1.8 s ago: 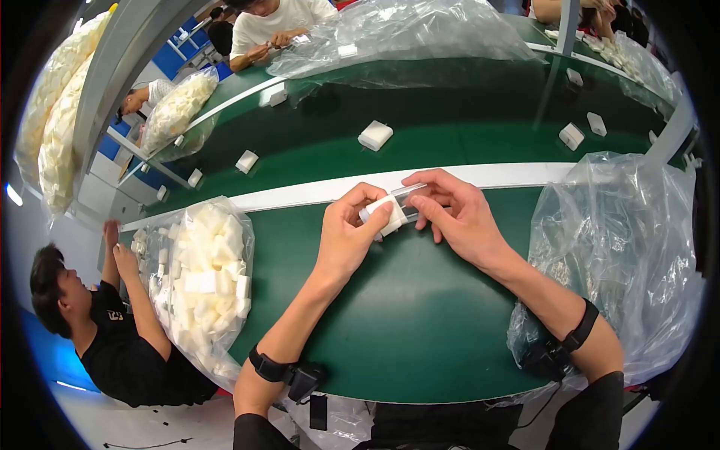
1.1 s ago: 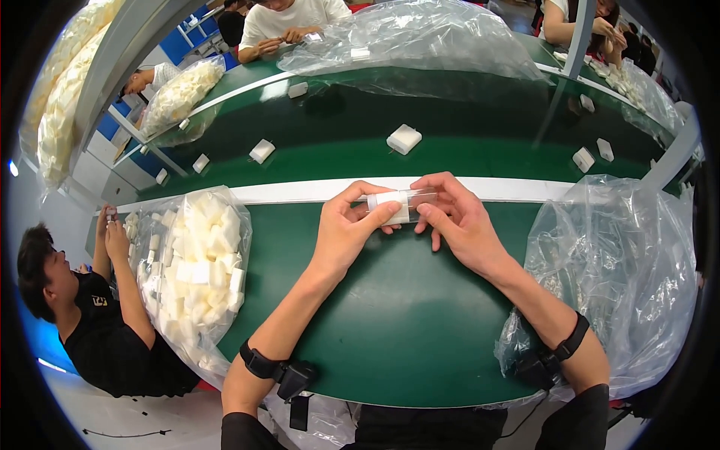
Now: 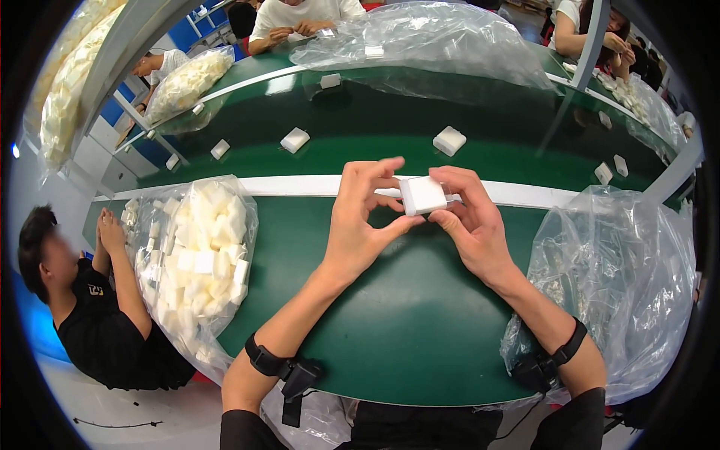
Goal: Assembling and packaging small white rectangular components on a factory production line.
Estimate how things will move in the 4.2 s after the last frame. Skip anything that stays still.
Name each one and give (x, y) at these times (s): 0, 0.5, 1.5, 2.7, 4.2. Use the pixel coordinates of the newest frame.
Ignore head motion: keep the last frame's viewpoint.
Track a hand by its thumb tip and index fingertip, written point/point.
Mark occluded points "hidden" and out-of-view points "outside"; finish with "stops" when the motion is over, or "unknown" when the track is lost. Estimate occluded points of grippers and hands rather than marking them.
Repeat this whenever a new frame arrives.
white charger plug: (423, 195) (420, 197) (412, 216) (403, 215) (392, 245)
clear plastic sleeve: (426, 195) (425, 197) (417, 216) (407, 215) (393, 243)
left hand: (415, 211)/(409, 170) (411, 217)/(411, 179) (397, 223)/(395, 215) (381, 215)/(384, 201) (389, 262)/(401, 212)
right hand: (432, 216)/(430, 178) (429, 213)/(429, 174) (418, 224)/(415, 207) (402, 230)/(404, 202) (394, 231)/(403, 196)

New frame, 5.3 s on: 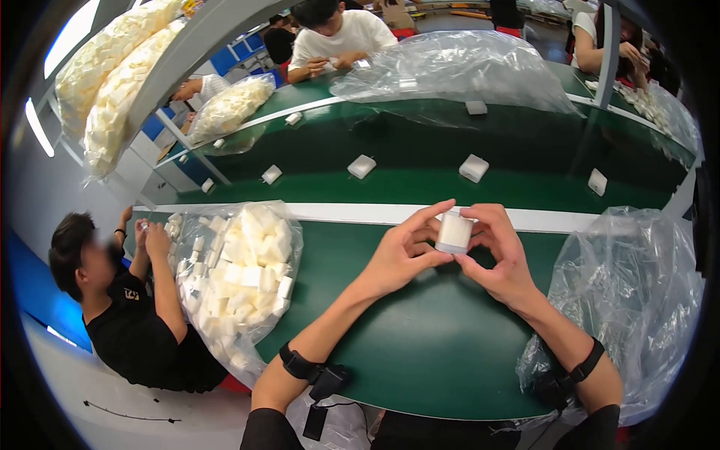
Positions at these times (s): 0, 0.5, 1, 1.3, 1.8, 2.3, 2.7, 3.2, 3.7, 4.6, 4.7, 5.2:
white charger plug: (454, 232) (444, 241) (452, 243) (455, 240) (450, 234) (504, 174) stops
clear plastic sleeve: (456, 229) (445, 238) (452, 241) (455, 239) (452, 232) (504, 174) stops
white charger plug: (361, 166) (361, 166) (361, 166) (361, 166) (361, 166) (361, 166) (361, 166) (415, 167) (386, 226) (421, 230) stops
left hand: (449, 261)/(452, 203) (450, 268)/(451, 210) (446, 268)/(429, 255) (445, 265)/(413, 268) (440, 260)/(444, 214) (435, 243)/(438, 226) (430, 225)/(422, 229) (389, 191)/(406, 215) (400, 209)/(402, 190) (398, 201)/(402, 186) (396, 202)/(401, 186) (400, 206)/(406, 189)
right hand: (460, 259)/(462, 212) (454, 267)/(456, 213) (455, 265)/(456, 218) (453, 262)/(461, 228) (454, 261)/(456, 215) (462, 230)/(473, 176) (436, 182)/(447, 153) (444, 175)/(443, 149) (406, 238)/(407, 195) (590, 435)/(608, 411) (596, 433)/(626, 401) (599, 398)/(625, 373)

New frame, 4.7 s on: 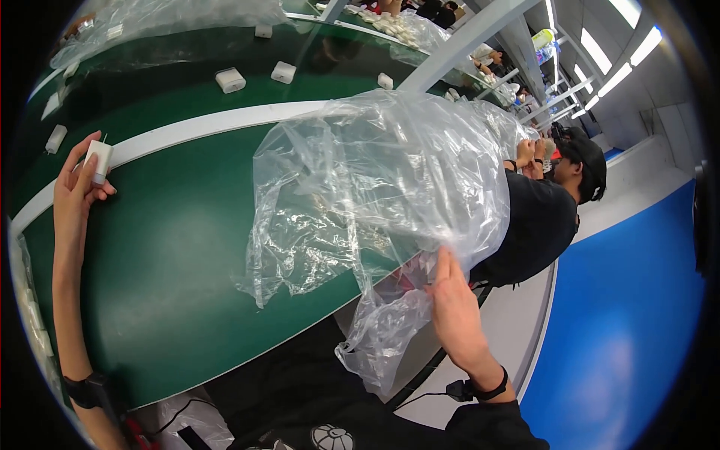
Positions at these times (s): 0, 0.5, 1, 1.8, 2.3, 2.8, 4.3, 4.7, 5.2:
white charger plug: (98, 161) (96, 162) (84, 151) (39, 142) (55, 139) (54, 150) (44, 151) (33, 134) (38, 143)
clear plastic sleeve: hidden hidden hidden (139, 131) (133, 153) (127, 161) (130, 165) (124, 154) (124, 167)
left hand: (92, 153)/(98, 135) (96, 155)/(102, 136) (98, 156)/(105, 137) (95, 162)/(97, 146) (106, 170)/(114, 156) (113, 173)/(113, 168) (115, 185)/(112, 171) (112, 181)/(106, 140) (109, 195)/(105, 155)
right hand: (434, 290)/(443, 251) (407, 261)/(420, 230) (355, 277)/(362, 249) (131, 142)/(133, 114) (129, 160)/(129, 143) (127, 166)/(126, 150) (127, 182)/(120, 162) (127, 175)/(124, 132) (127, 191)/(121, 136)

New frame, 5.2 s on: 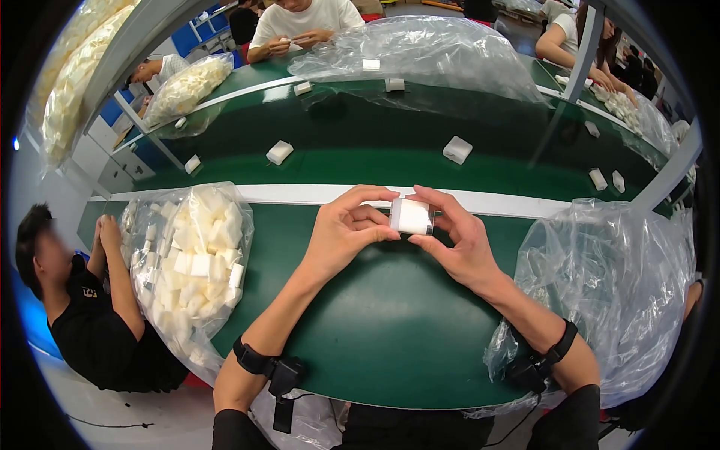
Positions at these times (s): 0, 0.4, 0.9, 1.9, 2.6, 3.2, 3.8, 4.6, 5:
white charger plug: (409, 216) (413, 217) (411, 223) (414, 214) (413, 227) (422, 226) (409, 231) (404, 227) (405, 219)
clear plastic sleeve: (414, 217) (419, 217) (415, 223) (418, 214) (417, 226) (426, 225) (411, 228) (404, 224) (406, 217)
left hand: (390, 233)/(394, 197) (401, 234)/(401, 205) (392, 226)/(397, 214) (397, 227)/(396, 206) (391, 231)/(391, 222) (398, 233)/(396, 227) (406, 253)/(411, 201) (405, 256)/(399, 210) (405, 248)/(403, 193)
right hand: (412, 239)/(417, 189) (419, 227)/(415, 205) (416, 226)/(411, 213) (413, 227)/(411, 203) (414, 228)/(411, 216) (418, 228)/(414, 217) (413, 229)/(424, 195) (403, 252)/(403, 208) (408, 245)/(411, 197)

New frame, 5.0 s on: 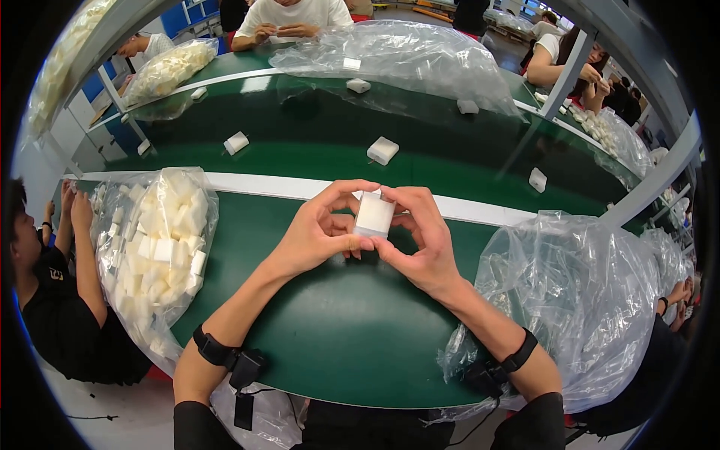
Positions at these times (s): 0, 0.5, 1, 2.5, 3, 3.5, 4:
white charger plug: (374, 216) (364, 216) (369, 219) (363, 217) (363, 214) (489, 183) (489, 183)
clear plastic sleeve: (375, 214) (365, 214) (369, 217) (363, 215) (364, 211) (489, 183) (489, 183)
left hand: (372, 244)/(373, 189) (371, 247)/(368, 191) (374, 251)/(373, 205) (369, 244)/(361, 193) (372, 241)/(364, 190) (371, 234)/(364, 184) (347, 198)/(336, 204)
right hand: (375, 241)/(381, 193) (378, 244)/(379, 190) (381, 245)/(388, 198) (381, 236)/(376, 187) (385, 236)/(377, 187) (416, 172)/(425, 135) (336, 161)/(353, 136)

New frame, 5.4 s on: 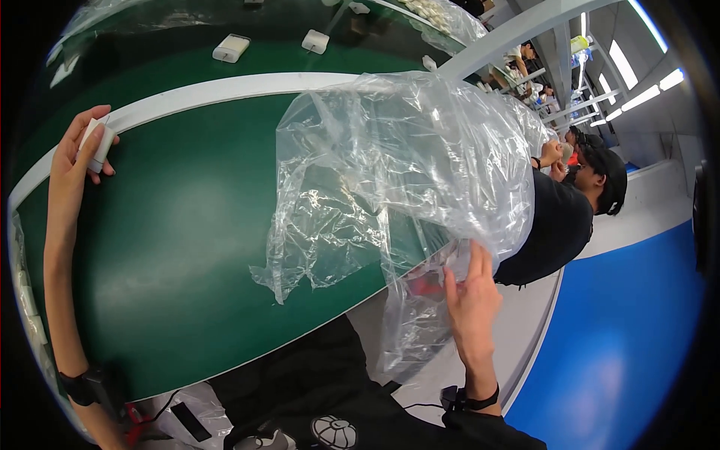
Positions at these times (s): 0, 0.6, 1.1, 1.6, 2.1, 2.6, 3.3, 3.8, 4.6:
white charger plug: hidden (93, 143) (83, 143) (63, 129) (62, 107) (67, 116) (62, 131) (69, 97) (62, 101)
clear plastic sleeve: hidden hidden hidden (138, 116) (133, 109) (123, 117) (130, 120) (141, 102) (131, 109)
right hand: (450, 273)/(469, 248) (453, 244)/(454, 218) (427, 254)/(422, 238) (139, 115)/(137, 100) (136, 108)/(129, 87) (129, 117)/(123, 96) (131, 123)/(123, 104) (139, 108)/(137, 85) (135, 128)/(129, 92)

